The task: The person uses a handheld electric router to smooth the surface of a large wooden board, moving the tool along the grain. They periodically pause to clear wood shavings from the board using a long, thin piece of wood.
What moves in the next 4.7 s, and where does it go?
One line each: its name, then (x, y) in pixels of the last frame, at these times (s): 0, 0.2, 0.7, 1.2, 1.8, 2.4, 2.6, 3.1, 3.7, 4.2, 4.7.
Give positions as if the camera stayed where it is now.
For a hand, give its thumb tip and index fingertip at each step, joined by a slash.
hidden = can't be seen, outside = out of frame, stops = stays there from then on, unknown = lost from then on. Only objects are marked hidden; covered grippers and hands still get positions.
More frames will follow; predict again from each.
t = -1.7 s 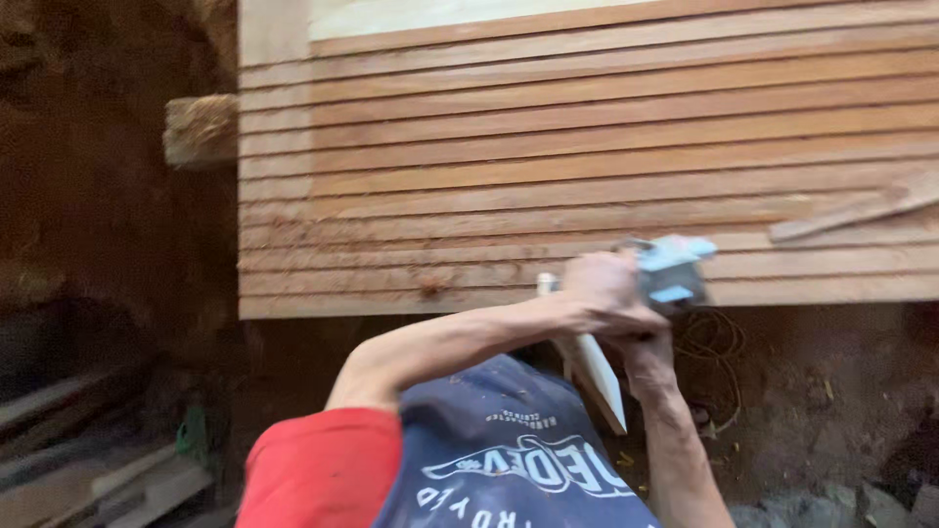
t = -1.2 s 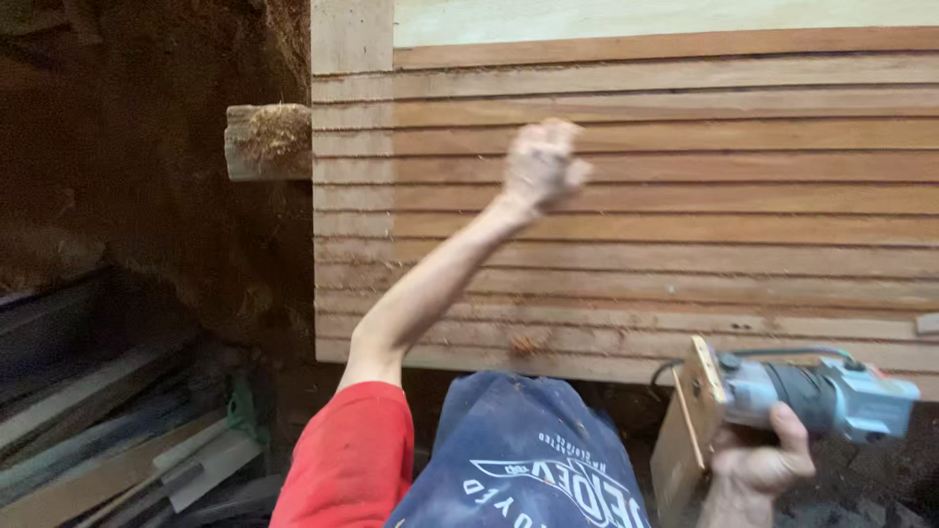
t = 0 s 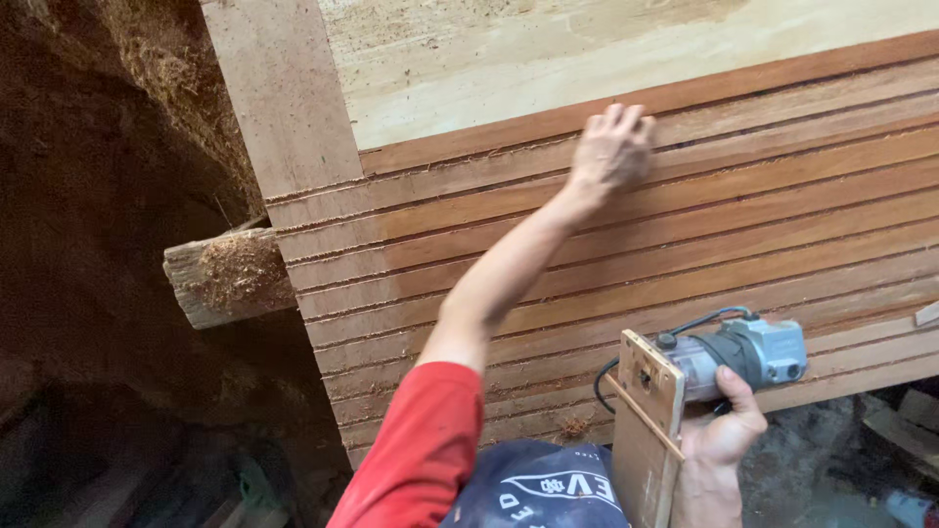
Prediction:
gray electric trim router with guide base: (712, 364) (712, 368) (732, 367) (773, 397) outside outside outside (537, 431) (563, 392) (488, 381) (362, 344)
left hand: (641, 139)/(638, 123) (668, 153)/(661, 119) (312, 197)/(317, 193) (328, 222)/(325, 216) (633, 384)/(639, 364) outside outside (627, 399)/(627, 375) (619, 392)/(618, 284) (473, 440)/(493, 356) (333, 401)/(372, 347)
right hand: (728, 373)/(722, 345) (734, 380)/(726, 353) (761, 363)/(736, 338) (800, 422)/(787, 384) outside/(781, 513) outside outside (476, 406)/(537, 381) (500, 378)/(576, 355) (428, 392)/(492, 374) (297, 466)/(385, 401)

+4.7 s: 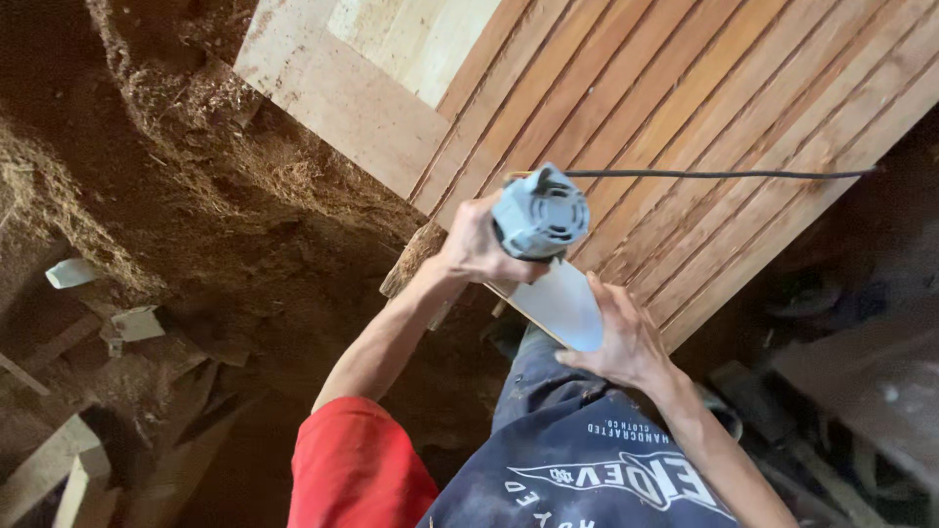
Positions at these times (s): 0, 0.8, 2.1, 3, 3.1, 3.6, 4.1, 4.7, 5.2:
gray electric trim router with guide base: (537, 227) (378, 214) (378, 213) (375, 206) (377, 206) (380, 206) (385, 208) (395, 192) (407, 173)
left hand: (545, 265)/(543, 209) (405, 239)/(383, 192) (399, 237)/(382, 193) (396, 232)/(377, 183) (401, 228)/(381, 186) (404, 233)/(385, 197) (411, 231)/(388, 194) (418, 212)/(395, 171) (424, 200)/(403, 169)
right hand: (563, 360)/(593, 273) (458, 283)/(483, 233) (452, 278)/(458, 240) (456, 275)/(455, 240) (455, 278)/(458, 242) (449, 272)/(454, 234) (433, 256)/(440, 219) (443, 246)/(442, 207) (454, 239)/(460, 199)

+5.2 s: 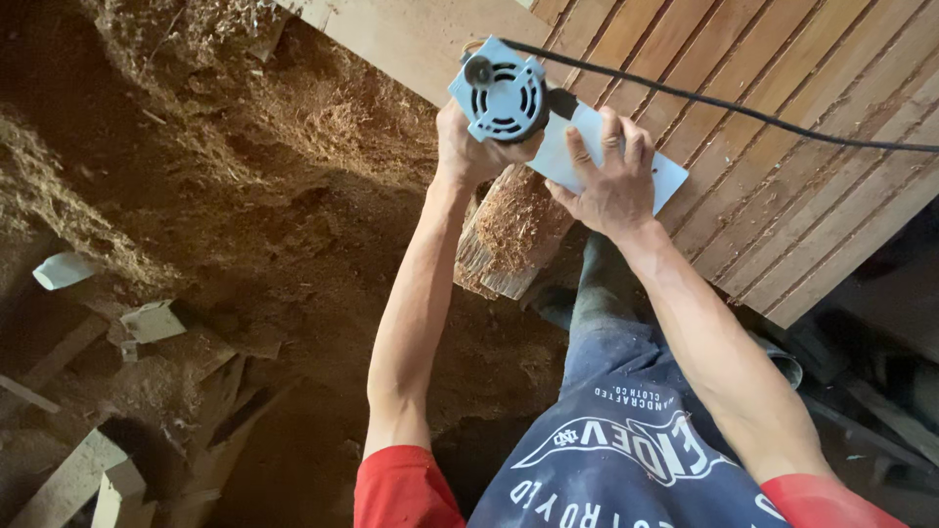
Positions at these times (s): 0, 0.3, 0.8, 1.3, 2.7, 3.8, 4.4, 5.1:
gray electric trim router with guide base: (506, 98) (513, 85) outside outside outside outside outside outside
left hand: (541, 129)/(514, 88) (546, 116)/(512, 74) (610, 10)/outside outside outside outside outside outside
right hand: (554, 184)/(571, 129) (540, 172)/(570, 116) (588, 95)/(627, 23) (614, 56)/outside outside outside outside outside

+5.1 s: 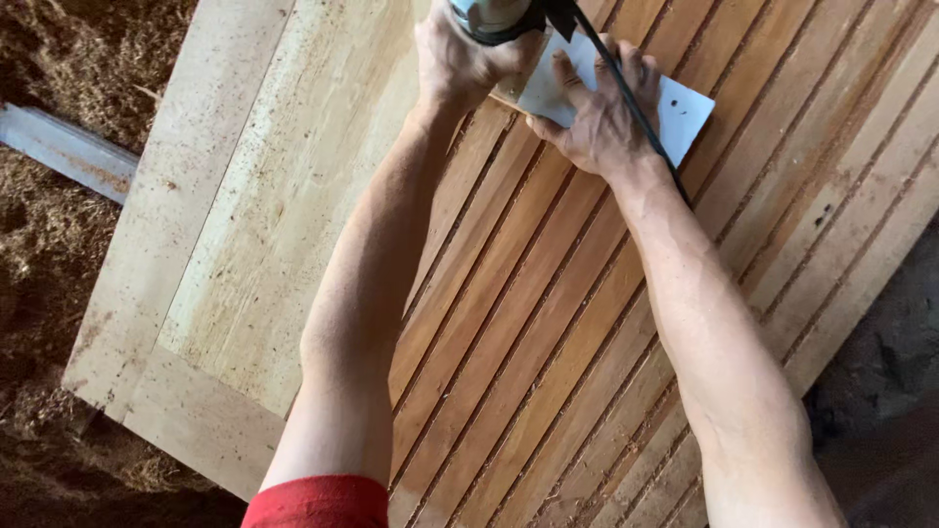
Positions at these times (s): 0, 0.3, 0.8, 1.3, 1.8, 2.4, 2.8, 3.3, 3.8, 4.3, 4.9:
gray electric trim router with guide base: (502, 18) outside outside outside outside outside outside outside outside outside outside
left hand: (535, 40)/(504, 9) outside outside outside outside outside outside outside outside outside outside
right hand: (535, 125)/(563, 57) (555, 84)/(586, 16) (564, 77)/(590, 6) (563, 69)/outside (570, 43)/outside (596, 10)/outside outside outside outside outside outside

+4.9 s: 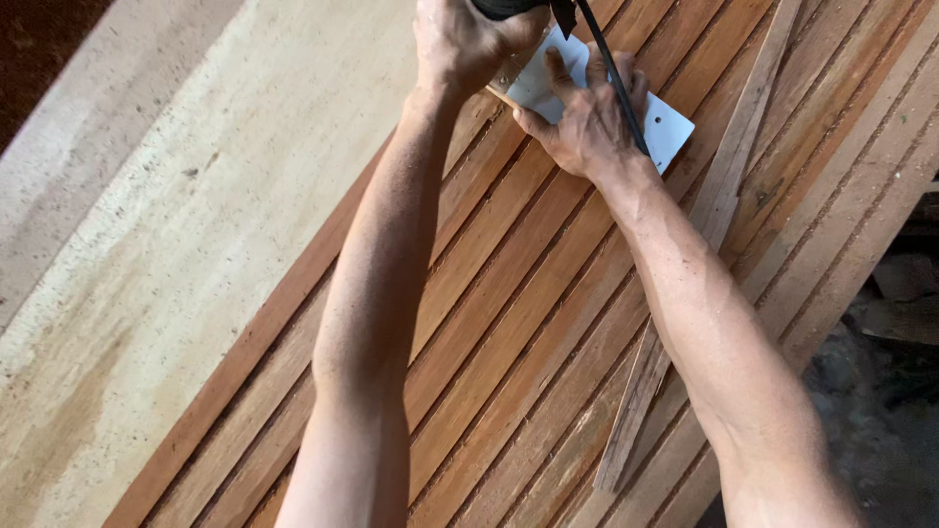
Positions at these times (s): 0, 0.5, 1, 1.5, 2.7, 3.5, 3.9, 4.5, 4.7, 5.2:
gray electric trim router with guide base: (521, 10) outside outside outside outside outside outside outside outside outside
left hand: (546, 4)/outside outside outside outside outside outside outside outside outside outside
right hand: (519, 116)/(553, 56) (554, 65)/outside (574, 52)/outside (582, 31)/outside outside outside outside outside outside outside

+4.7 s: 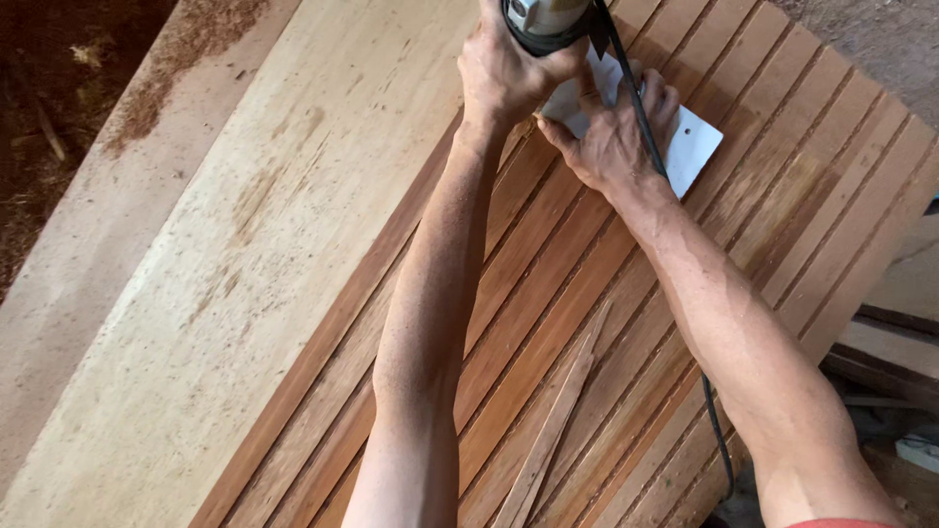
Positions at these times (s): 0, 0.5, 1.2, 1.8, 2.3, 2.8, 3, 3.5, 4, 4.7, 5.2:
gray electric trim router with guide base: (549, 21) outside outside outside outside outside (752, 18) (801, 523) outside outside outside
left hand: (584, 46)/outside outside outside outside outside outside (787, 59)/outside outside/(728, 516) outside outside outside
right hand: (545, 130)/(584, 66) (565, 96)/(608, 27) (577, 77)/(621, 9) (613, 25)/outside outside (665, 12)/outside (665, 92)/(723, 10) (791, 521)/(748, 407) outside outside outside

